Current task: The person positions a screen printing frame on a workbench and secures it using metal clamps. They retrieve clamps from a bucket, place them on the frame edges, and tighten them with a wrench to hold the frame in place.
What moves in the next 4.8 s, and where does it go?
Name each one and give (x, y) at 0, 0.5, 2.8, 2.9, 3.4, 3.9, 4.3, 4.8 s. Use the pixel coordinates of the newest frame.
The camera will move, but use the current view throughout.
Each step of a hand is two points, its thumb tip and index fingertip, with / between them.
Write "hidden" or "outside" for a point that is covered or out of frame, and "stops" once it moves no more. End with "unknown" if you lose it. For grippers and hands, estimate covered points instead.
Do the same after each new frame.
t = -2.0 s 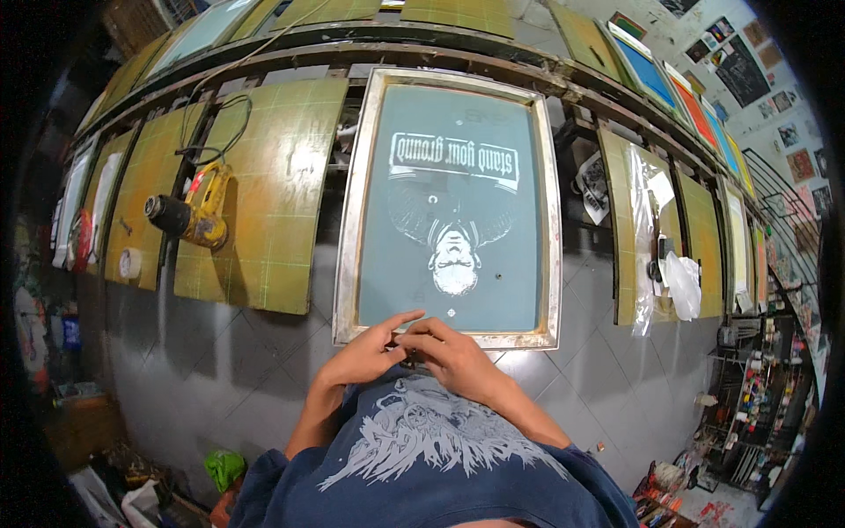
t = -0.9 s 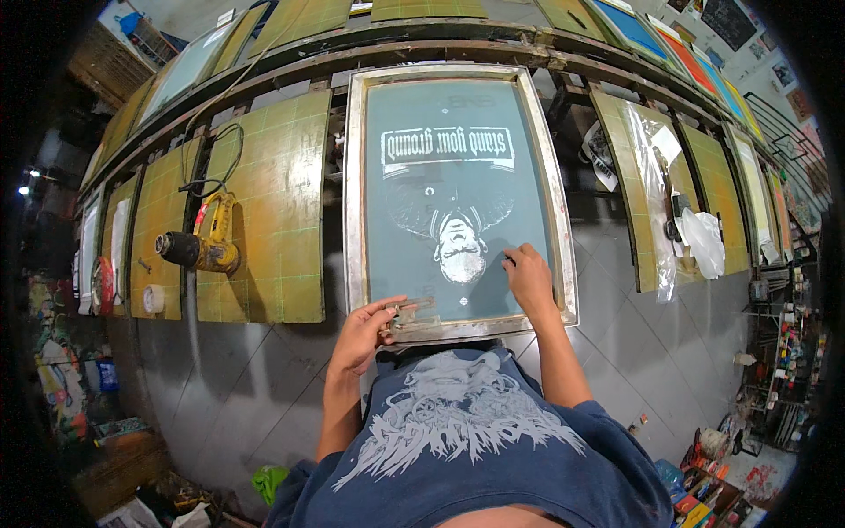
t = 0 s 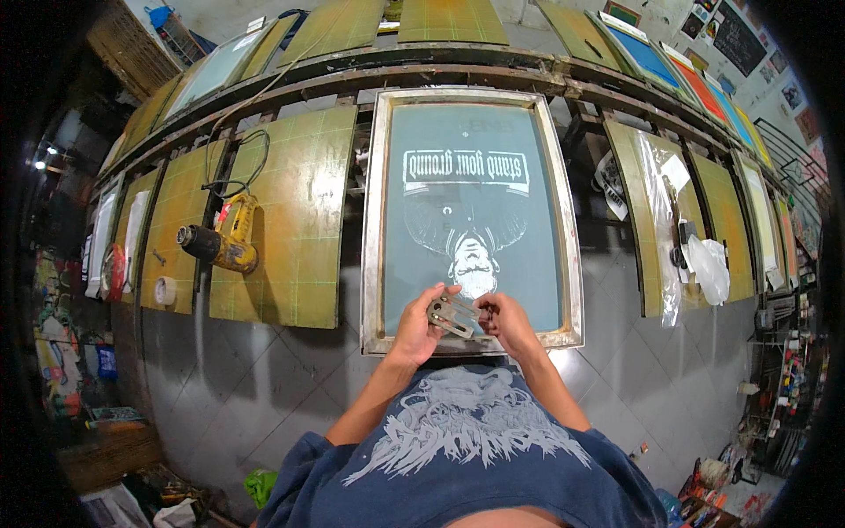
slotted metal clamp plate: (453, 315) (454, 306) (460, 283) (461, 280) (473, 251) (444, 249) (369, 258) (357, 272)
left hand: (434, 285)/(454, 289) (430, 293)/(448, 296) (444, 276)/(465, 262) (445, 269)/(470, 257) (459, 253)/(491, 245) (428, 251)/(457, 247) (357, 261)/(373, 271) (352, 274)/(364, 281)
right hand: (483, 298)/(476, 309) (469, 300)/(466, 317) (445, 327)/(432, 310) (450, 323)/(438, 308) (493, 295)/(495, 282) (513, 272)/(514, 262) (567, 205)/(569, 199) (552, 107)/(554, 107)

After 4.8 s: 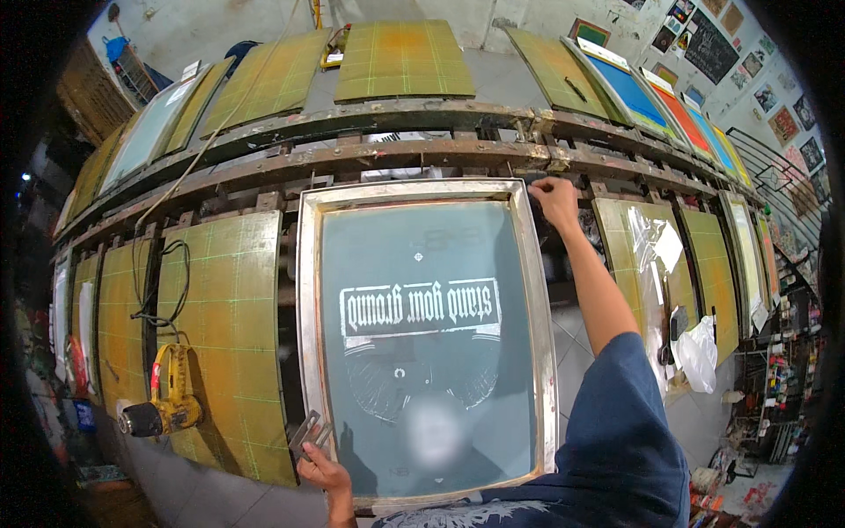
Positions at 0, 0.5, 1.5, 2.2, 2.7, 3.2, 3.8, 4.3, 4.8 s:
slotted metal clamp plate: (310, 433) (314, 427) (322, 434) (327, 429) (324, 430) (332, 419) (339, 419) (317, 399) (370, 382)
left hand: (305, 442)/(320, 436) (309, 437)/(316, 424) (316, 441)/(328, 428) (321, 437)/(333, 427) (326, 433)/(335, 421) (333, 428)/(339, 418) (335, 427)/(341, 417) (301, 409)/(326, 402) (352, 384)/(386, 369)
right hand: (533, 188)/(536, 186) (522, 177)/(527, 177) (525, 177)/(536, 178) (515, 176)/(527, 178) (434, 176)/(444, 179) (412, 175)/(422, 176) (391, 178)/(401, 178) (390, 236)/(404, 213) (405, 440)/(398, 432)

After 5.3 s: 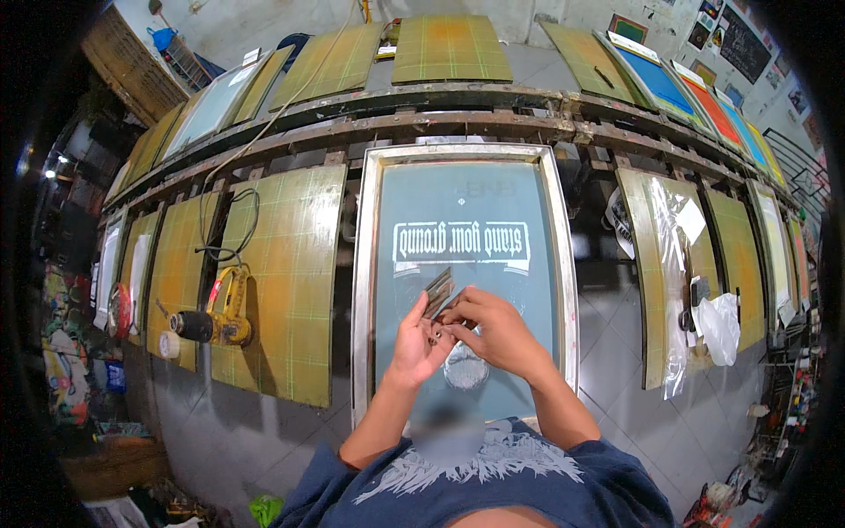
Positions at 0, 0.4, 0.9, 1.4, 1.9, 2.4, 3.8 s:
slotted metal clamp plate: (437, 290) (356, 277) (361, 285) stops
left hand: (419, 294)/(450, 289) (346, 281)/(369, 291) (353, 285)/(365, 282) stops
right hand: (455, 328)/(456, 321) (555, 175)/(556, 174) (551, 151)/(553, 150) (550, 150)/(561, 156) (548, 149)/(556, 152) (531, 149)/(539, 150) (455, 147)/(464, 148)

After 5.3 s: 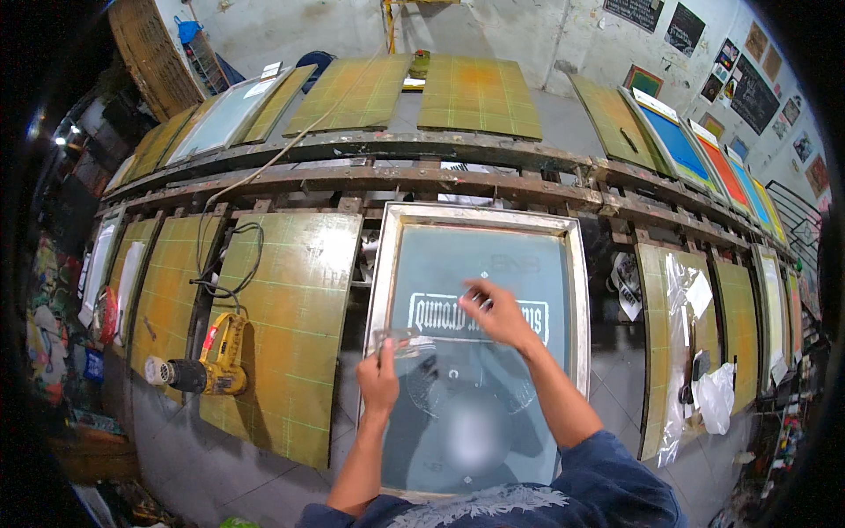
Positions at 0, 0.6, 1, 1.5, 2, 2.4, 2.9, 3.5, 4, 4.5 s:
slotted metal clamp plate: (393, 343) (484, 232) (481, 214) (483, 209) (480, 207) (490, 211) stops
left hand: (392, 340)/(403, 342) (467, 237)/(461, 240) (467, 213)/(461, 212) (477, 221)/(469, 206) (482, 222)/(471, 205) (508, 263)/(500, 258) (481, 225)/(464, 199) (482, 226)/(475, 203) stops
right hand: (466, 298)/(471, 284) (495, 246)/(492, 247) (491, 218)/(492, 217) (491, 217)/(492, 212) (493, 220)/(495, 208) (495, 221)/(499, 207) (491, 222)/(496, 210) (494, 229)/(502, 222) (501, 222)/(505, 219) (493, 210)/(497, 207)

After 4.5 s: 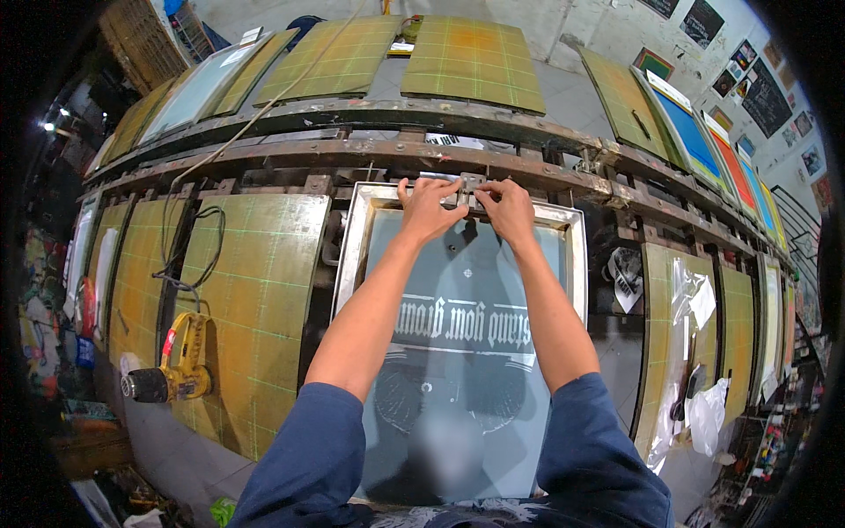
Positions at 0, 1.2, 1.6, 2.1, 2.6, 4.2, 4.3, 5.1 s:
right hand: (478, 194)/(483, 190) (482, 190)/(487, 188) (471, 196)/(487, 191) (473, 196)/(487, 199) (471, 195)/(487, 192) (476, 192)/(487, 193) (476, 192)/(487, 193) (453, 249)/(463, 239)

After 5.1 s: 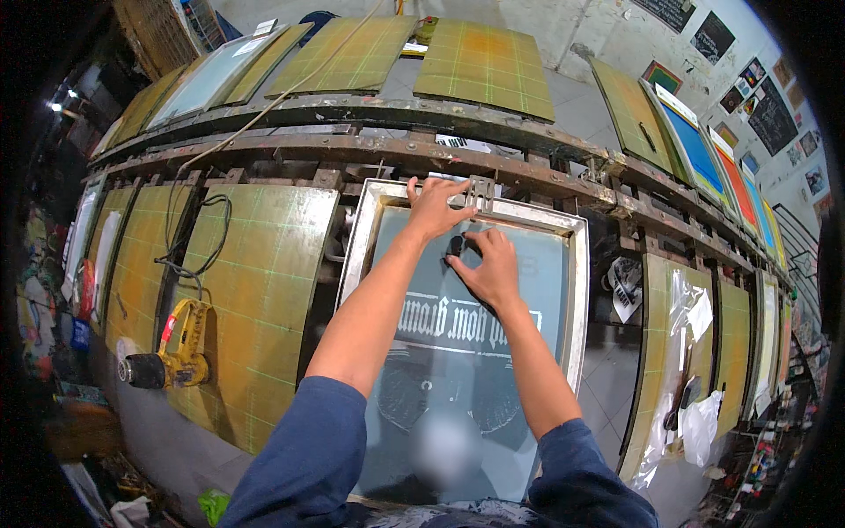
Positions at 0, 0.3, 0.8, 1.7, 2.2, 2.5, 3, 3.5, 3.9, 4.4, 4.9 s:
small dark bolt: (458, 248) (483, 202) (471, 189) (472, 196) (473, 192) (473, 192) hidden hidden hidden hidden hidden
right hand: (460, 250)/(471, 240) (480, 212)/(484, 205) (474, 194)/(474, 188) (473, 199)/(486, 192) (473, 198)/(483, 190) (465, 198)/(487, 199) (477, 186)/(483, 190) (491, 173)/(481, 188) (481, 181)/(485, 191) (463, 192)/(473, 194) (462, 193)/(466, 191)

